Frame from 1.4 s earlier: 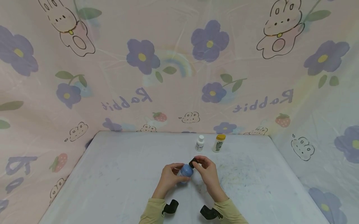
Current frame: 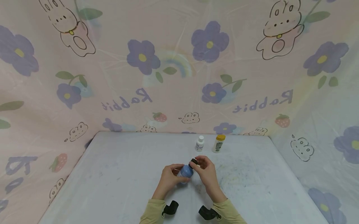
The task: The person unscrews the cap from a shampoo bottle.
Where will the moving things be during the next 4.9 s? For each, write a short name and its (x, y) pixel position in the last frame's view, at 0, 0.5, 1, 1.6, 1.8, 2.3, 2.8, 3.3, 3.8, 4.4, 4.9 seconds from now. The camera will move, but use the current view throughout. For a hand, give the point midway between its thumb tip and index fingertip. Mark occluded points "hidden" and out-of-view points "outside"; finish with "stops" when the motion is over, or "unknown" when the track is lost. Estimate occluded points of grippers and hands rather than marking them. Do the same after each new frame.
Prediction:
blue bottle: (186, 172) (186, 172) (186, 172) (186, 172) (186, 172) (186, 172) (185, 172) (184, 173) (181, 172) (175, 168) (172, 160)
black bottle cap: (193, 163) (193, 162) (193, 162) (193, 163) (194, 163) (194, 163) (194, 162) (197, 160) (198, 161) (190, 160) (185, 155)
left hand: (189, 174) (189, 174) (189, 173) (188, 173) (189, 174) (189, 173) (188, 174) (186, 173) (184, 173) (178, 168) (174, 160)
right hand: (195, 161) (194, 163) (195, 162) (194, 161) (193, 162) (193, 163) (194, 161) (197, 160) (197, 160) (190, 161) (186, 157)

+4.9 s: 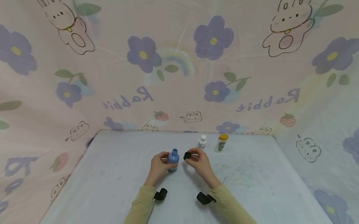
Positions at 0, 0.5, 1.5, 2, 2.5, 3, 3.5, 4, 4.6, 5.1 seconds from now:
blue bottle: (173, 160) (172, 151) (170, 144) stops
black bottle cap: (187, 156) (184, 151) (181, 146) stops
left hand: (176, 160) (174, 152) (172, 145) (168, 145) (169, 158) (184, 163) (190, 163) (198, 155) (200, 149) (202, 148)
right hand: (188, 157) (185, 152) (182, 147) (184, 147) (189, 156) (200, 164) (211, 162) (211, 152) (208, 144) (206, 138)

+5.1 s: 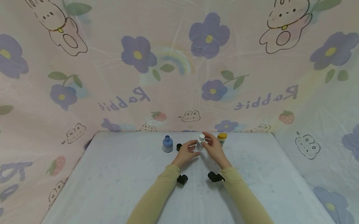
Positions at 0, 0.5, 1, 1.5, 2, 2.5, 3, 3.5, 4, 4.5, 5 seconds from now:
small white bottle: (201, 142) (200, 143) (199, 145) (193, 151) (193, 158) (192, 161) (189, 163) (188, 165) stops
left hand: (201, 147) (201, 147) (199, 150) (195, 154) (196, 161) (194, 164) (192, 165) (191, 167) stops
right hand: (204, 138) (203, 138) (203, 140) (199, 146) (199, 153) (199, 158) (197, 161) stops

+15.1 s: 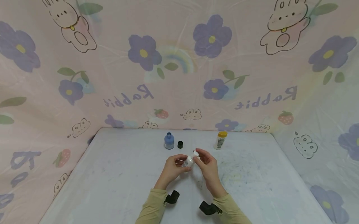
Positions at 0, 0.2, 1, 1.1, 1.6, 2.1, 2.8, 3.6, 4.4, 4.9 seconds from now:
small white bottle: (190, 161) (190, 161) (190, 162) (190, 162) (190, 161) (191, 161) (191, 159) (190, 154) stops
left hand: (192, 164) (192, 164) (192, 165) (191, 166) (191, 165) (193, 165) (193, 163) (191, 157) stops
right hand: (196, 154) (196, 154) (197, 156) (197, 156) (197, 155) (199, 153) (198, 153) (198, 147) stops

